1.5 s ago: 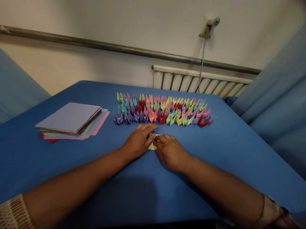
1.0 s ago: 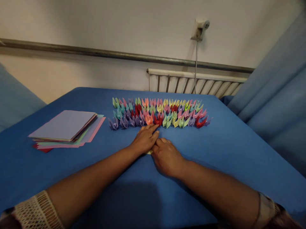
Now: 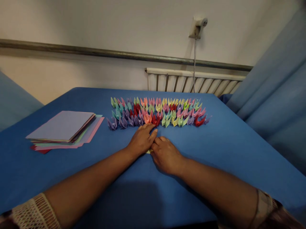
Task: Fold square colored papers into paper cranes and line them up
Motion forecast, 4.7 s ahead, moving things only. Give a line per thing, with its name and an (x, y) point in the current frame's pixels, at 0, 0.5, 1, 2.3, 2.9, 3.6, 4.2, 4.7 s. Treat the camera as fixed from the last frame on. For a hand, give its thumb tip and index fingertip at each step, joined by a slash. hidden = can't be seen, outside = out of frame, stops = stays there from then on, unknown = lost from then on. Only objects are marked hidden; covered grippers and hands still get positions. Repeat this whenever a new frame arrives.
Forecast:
left hand: (157, 130)/(157, 126) (157, 130)/(157, 126) (157, 130)/(157, 125) (162, 132)/(158, 123) (162, 132)/(158, 123) (161, 132)/(158, 123) (161, 132)/(158, 124) (153, 137)/(154, 131)
right hand: (152, 151)/(150, 148) (152, 151)/(151, 148) (152, 151)/(150, 148) (151, 151)/(148, 142) (151, 151)/(147, 142) (151, 151)/(148, 141) (151, 151)/(147, 143) (151, 151)/(148, 144)

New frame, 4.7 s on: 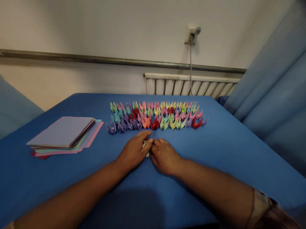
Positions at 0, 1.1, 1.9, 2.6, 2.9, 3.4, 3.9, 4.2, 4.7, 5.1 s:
left hand: (152, 140)/(153, 134) (144, 159)/(150, 160) (144, 152)/(146, 154) (149, 164)/(151, 159) (148, 159)/(148, 159) (147, 157)/(147, 154) (144, 156)/(149, 152) (147, 159)/(148, 152) (143, 156)/(146, 153) (145, 154)/(145, 156)
right hand: (151, 154)/(147, 147) (158, 148)/(157, 146) (156, 153)/(152, 145) (155, 159)/(150, 150) (153, 159)/(151, 150) (149, 158)/(150, 151) (151, 160)/(149, 151) (152, 154)/(150, 152) stops

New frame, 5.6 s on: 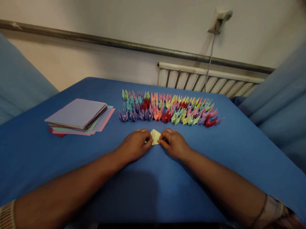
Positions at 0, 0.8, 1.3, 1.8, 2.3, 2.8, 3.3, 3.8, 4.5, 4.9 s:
pale yellow origami paper: (155, 137) (154, 137) (155, 136) (155, 136) (156, 137) (155, 135) (152, 136) (153, 136) (150, 145) (149, 142)
left hand: (152, 140)/(150, 145) (154, 145)/(151, 141) (153, 141)/(153, 142) (152, 147)/(157, 145) (151, 145)/(153, 145) (153, 142)/(155, 141) (152, 132)/(152, 128) (154, 134)/(156, 126) (152, 144)/(152, 139) (156, 135)/(155, 134)
right hand: (159, 141)/(161, 142) (159, 141)/(161, 142) (160, 140)/(161, 141) (163, 147)/(157, 144) (165, 138)/(161, 137) (158, 145)/(156, 141) (158, 146)/(154, 144) (157, 148)/(155, 147) (155, 150)/(156, 146) (156, 147)/(156, 142)

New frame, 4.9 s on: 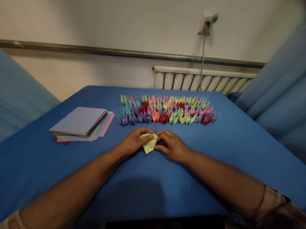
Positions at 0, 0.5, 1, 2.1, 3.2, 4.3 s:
pale yellow origami paper: (150, 143) (152, 137) (156, 136) (158, 131) (161, 139) (157, 130)
left hand: (155, 136)/(154, 135) (154, 134)/(153, 129) (157, 136)/(158, 132) (156, 135)/(156, 142) (155, 138)/(161, 130) (154, 132)/(154, 124)
right hand: (156, 148)/(156, 142) (156, 138)/(158, 143) (161, 136)/(163, 143) (161, 135)/(161, 136) (163, 133)/(163, 140) (162, 136)/(161, 133)

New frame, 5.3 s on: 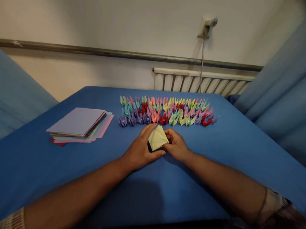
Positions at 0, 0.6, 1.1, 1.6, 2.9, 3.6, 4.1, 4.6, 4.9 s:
pale yellow origami paper: (158, 138) (154, 138) (154, 141) (152, 144) (154, 152) (158, 139) (158, 143) (158, 144) (156, 146)
left hand: (163, 151)/(158, 125) (152, 139)/(154, 129) (154, 134)/(154, 132) (155, 133)/(156, 133) (157, 135)/(156, 135) (153, 129)/(160, 131) (161, 140)/(159, 138) (159, 137)/(158, 136) (160, 140)/(158, 135)
right hand: (159, 143)/(160, 137) (157, 144)/(159, 135) (160, 141)/(157, 131) (159, 142)/(156, 138) (157, 144)/(160, 144) (164, 135)/(167, 136) (163, 137)/(166, 138) (162, 137)/(165, 139) (160, 140)/(164, 142)

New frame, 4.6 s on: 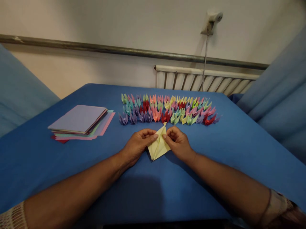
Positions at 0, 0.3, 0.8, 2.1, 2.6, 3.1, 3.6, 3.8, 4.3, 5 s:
pale yellow origami paper: (159, 142) (157, 144) (155, 154) (152, 154) (153, 155) (157, 147) (155, 145) (155, 146) stops
left hand: (160, 135)/(159, 135) (161, 138)/(159, 133) (163, 142)/(159, 146) (162, 141)/(160, 147) (164, 142)/(159, 148) (156, 130)/(162, 140) (159, 139)/(159, 136) (160, 138)/(159, 138) (163, 143)/(158, 136) (162, 140)/(159, 141)
right hand: (163, 136)/(166, 137) (161, 138)/(165, 140) (163, 136)/(164, 135) (165, 135)/(161, 137) (161, 138)/(163, 138) (166, 130)/(167, 133) (165, 134)/(167, 134) (165, 133)/(167, 134) (165, 134)/(167, 135) (166, 138)/(164, 133)

